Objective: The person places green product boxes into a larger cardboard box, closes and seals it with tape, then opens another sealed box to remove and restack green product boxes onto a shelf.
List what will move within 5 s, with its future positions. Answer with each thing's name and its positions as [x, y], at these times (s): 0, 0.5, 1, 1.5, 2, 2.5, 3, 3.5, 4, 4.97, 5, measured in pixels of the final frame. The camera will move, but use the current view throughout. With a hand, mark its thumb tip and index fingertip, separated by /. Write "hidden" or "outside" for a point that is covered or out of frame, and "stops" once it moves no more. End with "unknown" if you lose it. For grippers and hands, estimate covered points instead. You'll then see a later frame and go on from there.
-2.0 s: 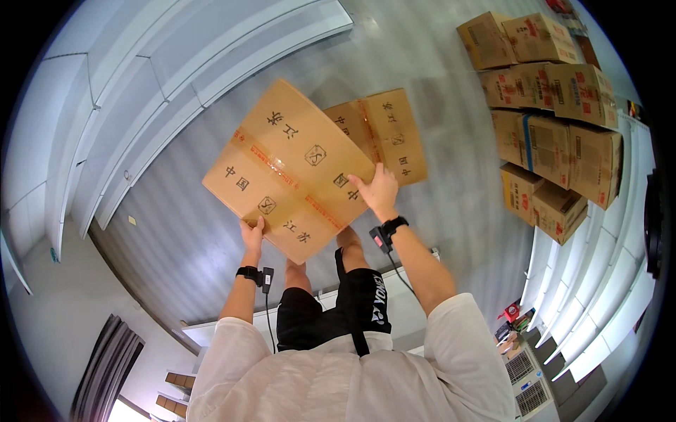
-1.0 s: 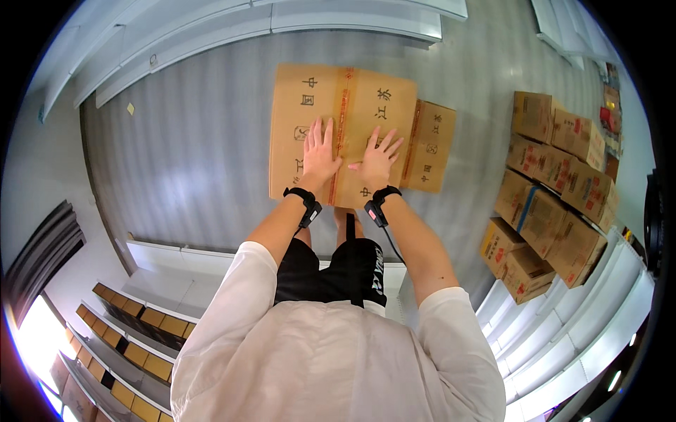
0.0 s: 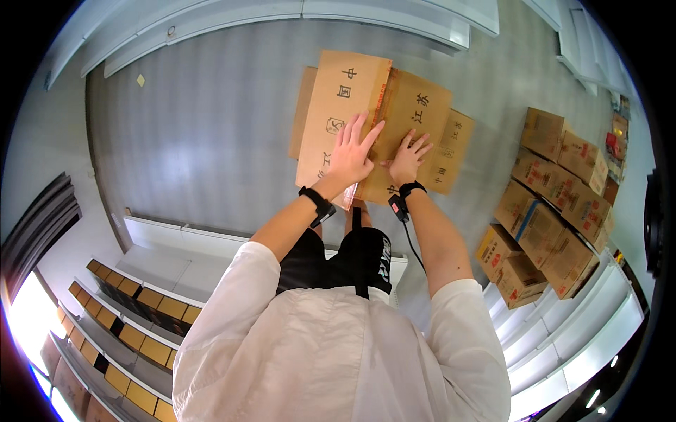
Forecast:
left hand: [362, 156]/[379, 122] [256, 143]/[267, 111] [317, 132]/[285, 112] [333, 139]/[308, 116] [334, 134]/[310, 115] [333, 131]/[310, 114] [330, 130]/[307, 111] [326, 130]/[303, 111] stops
right hand: [382, 163]/[414, 131] [382, 161]/[414, 129] [386, 163]/[417, 131] [386, 165]/[418, 132] [382, 151]/[411, 123] [379, 137]/[384, 114] [419, 160]/[423, 134] [476, 184]/[487, 166] [416, 144]/[442, 140] [409, 141]/[429, 141] [409, 142]/[429, 141]

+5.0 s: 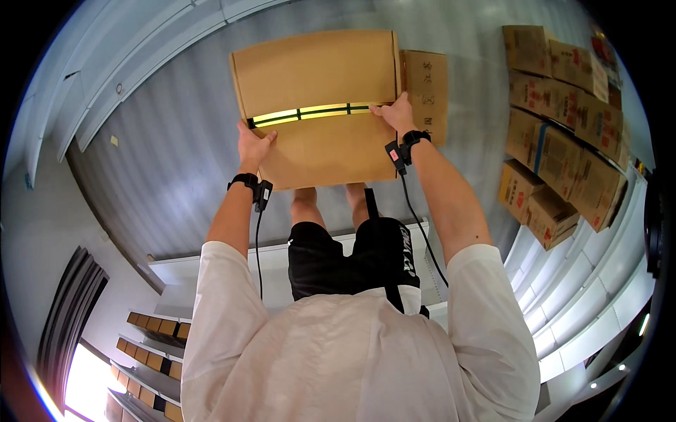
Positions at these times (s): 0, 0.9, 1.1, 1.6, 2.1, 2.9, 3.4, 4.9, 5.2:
small white paper slip: hidden hidden hidden hidden [339, 153] [339, 153] [339, 153] [348, 153] [318, 156]
left hand: [275, 132]/[248, 122] [266, 122]/[239, 117] [266, 124]/[240, 117] [262, 135]/[234, 126] [267, 211]/[229, 203] [304, 162]/[305, 161] [311, 172]/[294, 180] [341, 156]/[342, 151] [312, 160]/[317, 151]
right hand: [370, 107]/[394, 98] [367, 104]/[384, 104] [371, 105]/[385, 108] [381, 98]/[386, 102] [380, 92]/[382, 93] [389, 88]/[393, 87] [385, 94]/[393, 96] [363, 108]/[361, 73] [366, 97]/[362, 68]

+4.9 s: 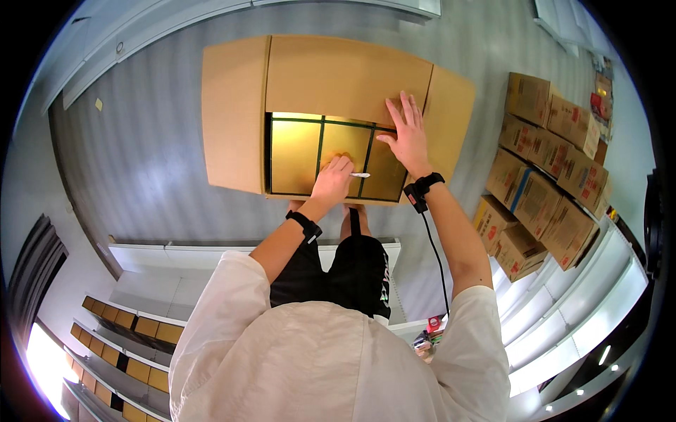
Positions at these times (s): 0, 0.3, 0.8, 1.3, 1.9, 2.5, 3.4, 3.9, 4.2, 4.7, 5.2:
small white paper slip: [359, 175] [330, 173] [269, 152] [269, 137] [269, 125] stops
left hand: [349, 176]/[351, 170] [321, 175]/[328, 166] [268, 158]/[266, 150] [276, 152]/[262, 140] [310, 137]/[308, 123] [283, 118]/[271, 89] [311, 168]/[274, 139] [309, 167]/[275, 133] stops
right hand: [382, 132]/[392, 100] [387, 122]/[393, 94] [381, 120]/[381, 87] [380, 120]/[380, 86] [391, 122]/[382, 105] [384, 22]/[392, 18] [345, 137]/[353, 96] [348, 161]/[363, 109] stops

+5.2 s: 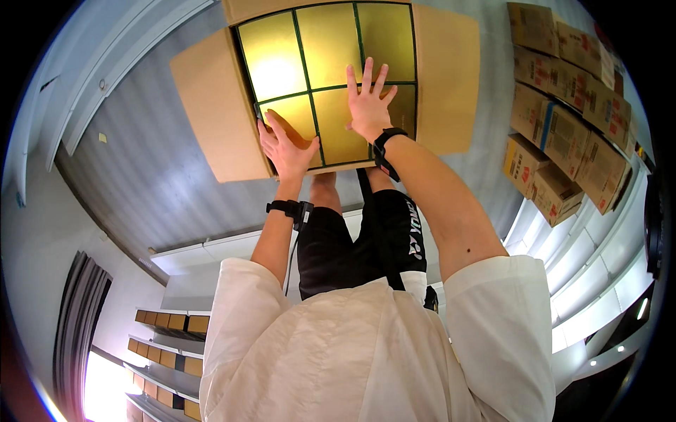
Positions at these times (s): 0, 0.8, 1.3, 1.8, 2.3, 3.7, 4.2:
left hand: [317, 138]/[267, 113] [319, 135]/[267, 109] [319, 133]/[266, 108] [316, 136]/[263, 105] [315, 136]/[262, 106] [302, 137]/[246, 109] [301, 136]/[242, 118]
right hand: [352, 124]/[351, 67] [351, 123]/[351, 67] [341, 136]/[336, 115] [338, 133]/[333, 114] [336, 126]/[332, 112] [329, 128]/[326, 111] [330, 128]/[327, 111]

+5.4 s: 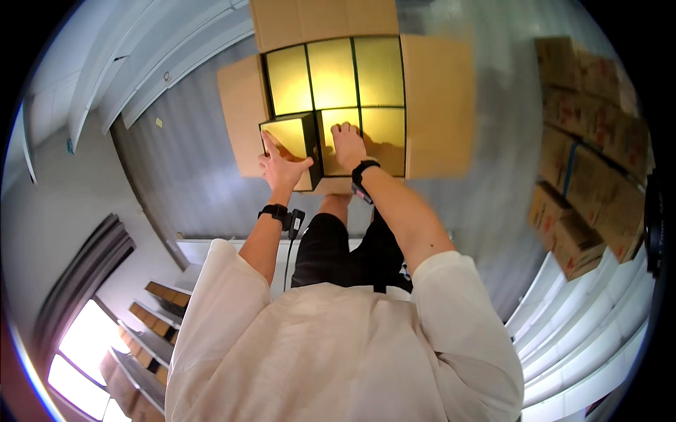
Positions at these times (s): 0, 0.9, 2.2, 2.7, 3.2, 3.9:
green and gold product box: [289, 150] [302, 152] [327, 137] [360, 130] [343, 127] [327, 164]
left hand: [307, 163]/[260, 133] [332, 153]/[286, 141] [323, 169]/[329, 101] [306, 117]/[284, 96] [291, 135]/[320, 141] [268, 137]/[311, 120]
right hand: [337, 151]/[335, 131] [316, 126]/[270, 139] [372, 161]/[337, 86] [367, 163]/[347, 94] [350, 161]/[314, 66] [399, 248]/[302, 265]

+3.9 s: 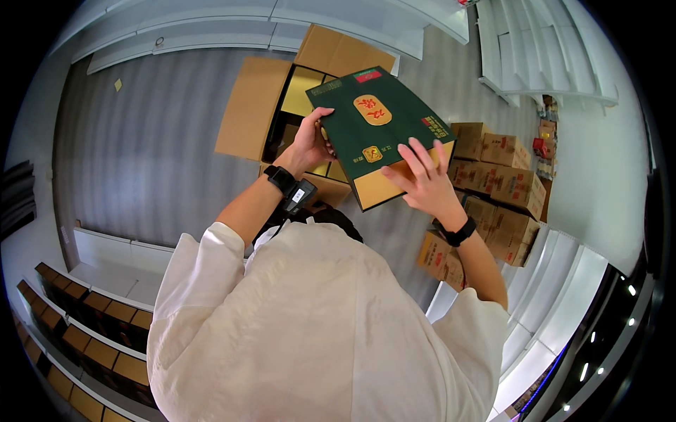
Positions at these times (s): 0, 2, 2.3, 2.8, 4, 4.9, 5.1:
green and gold product box: [378, 132] [379, 167] [405, 192] [376, 254] [362, 302] [350, 319] [351, 323]
left hand: [329, 109]/[342, 117] [346, 92]/[355, 102] [377, 136]/[379, 136] [376, 173]/[373, 191] [388, 279]/[378, 277] [375, 316]/[368, 310] [376, 322]/[369, 316]
right hand: [412, 177]/[387, 160] [411, 255]/[396, 224] [405, 237]/[401, 217] [378, 293]/[374, 280] [342, 323]/[342, 309] [332, 332]/[332, 325] [333, 339]/[333, 332]

